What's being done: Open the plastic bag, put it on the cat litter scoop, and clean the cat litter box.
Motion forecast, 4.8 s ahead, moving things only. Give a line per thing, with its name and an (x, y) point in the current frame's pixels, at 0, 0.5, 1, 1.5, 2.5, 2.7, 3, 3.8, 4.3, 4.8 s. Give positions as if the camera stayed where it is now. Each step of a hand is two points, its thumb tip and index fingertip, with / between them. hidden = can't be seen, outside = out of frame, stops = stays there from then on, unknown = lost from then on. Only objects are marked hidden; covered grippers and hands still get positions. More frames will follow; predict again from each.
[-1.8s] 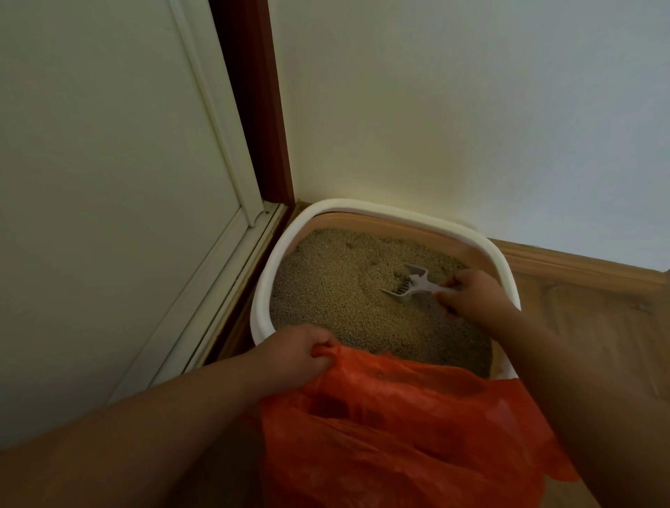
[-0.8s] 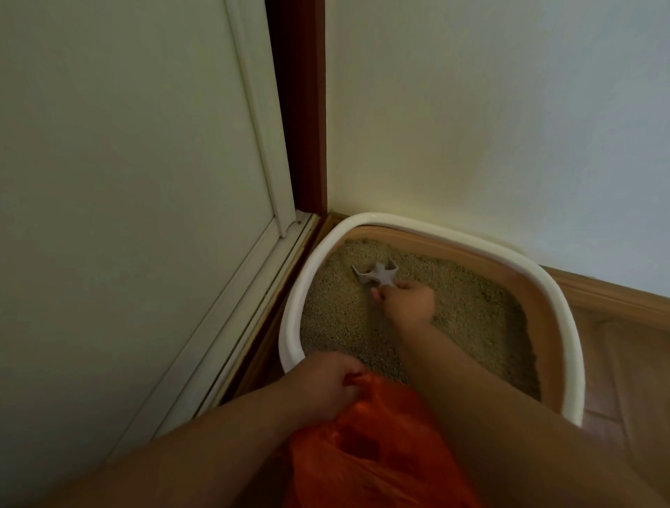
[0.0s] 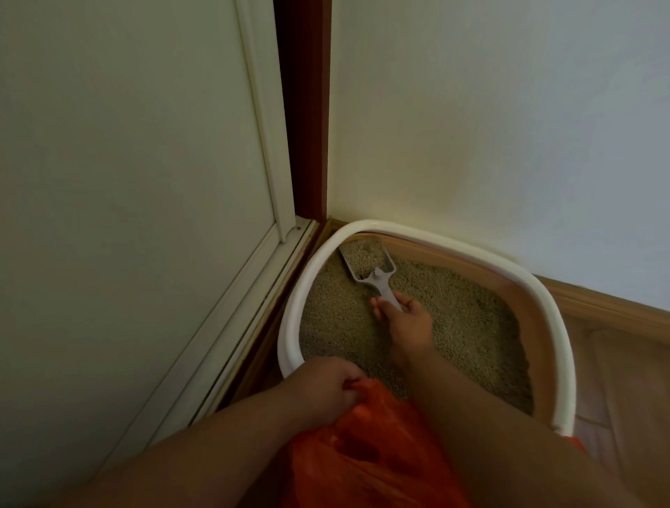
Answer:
gray plastic litter scoop: (376, 277) (408, 290) (473, 346) (521, 383) (517, 484) (529, 437) (511, 297) (472, 324) (439, 292) (393, 275)
red plastic bag: (372, 450) (411, 470) outside outside outside outside outside (446, 485) (429, 454) (411, 435)
left hand: (366, 388)/(373, 385) (369, 387)/(368, 388) (355, 405)/(376, 415) (384, 507)/(418, 369) (392, 478)/(419, 364) (378, 447)/(410, 376) (373, 407)/(396, 391) (369, 379)/(380, 365) (354, 364)/(369, 350) (355, 358)/(366, 342)
right hand: (379, 302)/(387, 294) (424, 325)/(430, 312) (500, 383)/(503, 367) (581, 430)/(567, 395) (576, 478)/(542, 464) (608, 446)/(584, 427) (556, 314)/(559, 308) (494, 328)/(492, 326) (459, 300)/(457, 295) (408, 282)/(407, 291)

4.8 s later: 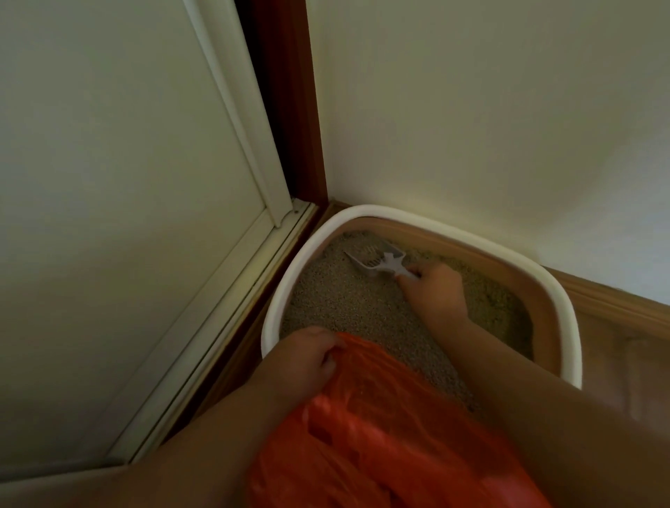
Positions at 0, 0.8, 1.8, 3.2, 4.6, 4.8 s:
gray plastic litter scoop: (388, 263) (367, 267) (397, 244) (385, 258) (381, 285) (396, 282)
red plastic bag: (382, 435) (355, 432) (387, 435) (387, 441) (389, 451) (392, 450)
left hand: (334, 350)/(349, 334) (335, 351)/(351, 337) (333, 355)/(352, 339) (333, 356)/(350, 342) stops
right hand: (404, 272)/(403, 281) (374, 288)/(383, 283) (430, 276)/(409, 246) (411, 274)/(389, 266) (413, 300)/(387, 291) (437, 295)/(409, 289)

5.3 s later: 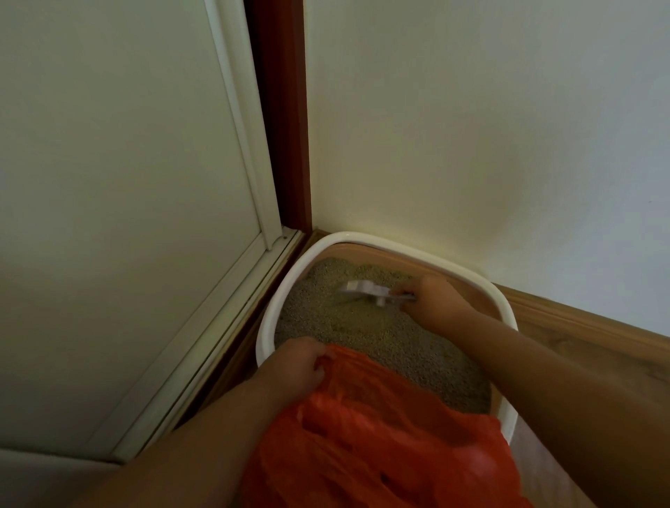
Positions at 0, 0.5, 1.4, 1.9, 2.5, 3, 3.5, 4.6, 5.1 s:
gray plastic litter scoop: (378, 291) (339, 276) (441, 313) (427, 320) (360, 326) (382, 308) (394, 317) (413, 320) (431, 310)
red plastic bag: (377, 440) (367, 437) (382, 446) (377, 441) (372, 436) (374, 440) (379, 447) (380, 450) (380, 454)
left hand: (322, 362)/(337, 348) (321, 362)/(337, 349) (319, 371)/(334, 353) (320, 369)/(329, 345) (320, 368)/(330, 345) (320, 370)/(329, 347) (321, 371)/(330, 348) (320, 374)/(330, 352) (323, 374)/(330, 369)
right hand: (407, 300)/(392, 298) (361, 289)/(345, 274) (466, 311)/(469, 310) (445, 319)/(452, 319) (373, 335)/(372, 331) (398, 324)/(398, 313) (418, 336)/(416, 323) (436, 332)/(432, 326) (449, 317)/(451, 319)

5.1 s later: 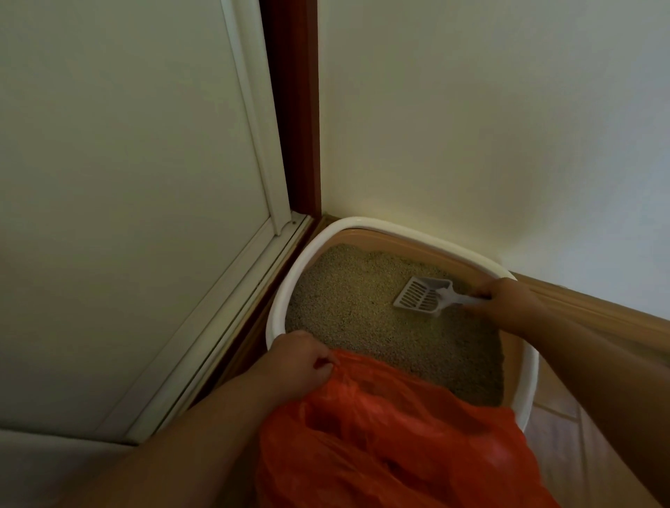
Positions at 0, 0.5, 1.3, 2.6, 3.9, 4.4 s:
gray plastic litter scoop: (444, 297) (436, 284) (415, 288) (336, 304) (449, 294) (497, 351)
red plastic bag: (393, 440) (394, 434) (394, 435) (382, 434) (404, 449) outside
left hand: (334, 360)/(341, 356) (336, 358)/(343, 352) (337, 357)/(344, 353) (335, 363)/(341, 362) (354, 385)/(377, 321) (360, 431)/(381, 392)
right hand: (463, 304)/(465, 306) (449, 293)/(455, 302) (432, 310)/(435, 300) (359, 317)/(354, 309) (477, 314)/(472, 301) (534, 388)/(526, 370)

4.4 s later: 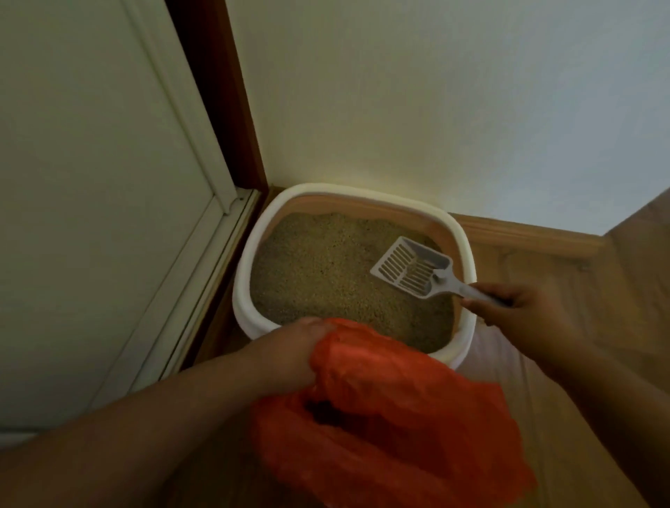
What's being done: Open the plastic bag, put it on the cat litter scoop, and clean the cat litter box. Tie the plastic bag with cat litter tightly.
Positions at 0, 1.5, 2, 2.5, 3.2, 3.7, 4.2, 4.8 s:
gray plastic litter scoop: (440, 280) (419, 473) (444, 409) (413, 331) (433, 338) (438, 321) stops
red plastic bag: (393, 419) (382, 475) (384, 463) (382, 454) (389, 452) (385, 429) (399, 426) (449, 433)
left hand: (334, 370)/(348, 336) (294, 422)/(339, 373) (295, 409)/(334, 366) (311, 402)/(341, 355) (321, 395)/(348, 348) (329, 380)/(341, 307) (353, 319)/(334, 295) (374, 313)/(402, 239)
right hand: (470, 302)/(463, 290) (453, 453)/(419, 427) (492, 415)/(479, 395) (435, 349)/(429, 338) (443, 348)/(451, 330) (493, 434)/(492, 368) (516, 307)/(530, 345) (569, 263)/(547, 231)

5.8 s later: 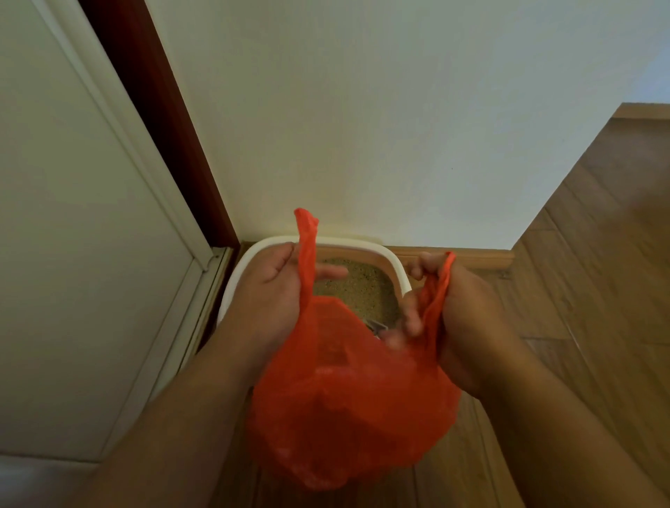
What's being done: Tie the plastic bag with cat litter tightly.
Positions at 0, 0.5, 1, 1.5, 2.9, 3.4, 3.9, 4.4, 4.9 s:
red plastic bag: (351, 396) (345, 400) (370, 378) (388, 389) (385, 394) (365, 410) (372, 401) (394, 389) (373, 379)
left hand: (310, 223)/(335, 244) (355, 271)/(360, 276) (347, 286)/(352, 324) (296, 259)/(321, 263) (315, 247)/(340, 270) (376, 306)/(370, 316) (365, 286)/(366, 323) (404, 320)/(402, 313) (359, 268)/(362, 275)
right hand: (413, 260)/(406, 282) (354, 270)/(354, 282) (435, 232)/(432, 231) (400, 287)/(449, 276) (410, 256)/(415, 237) (367, 320)/(342, 269) (362, 278)/(335, 263) (371, 272)/(385, 273) (358, 295)/(352, 265)

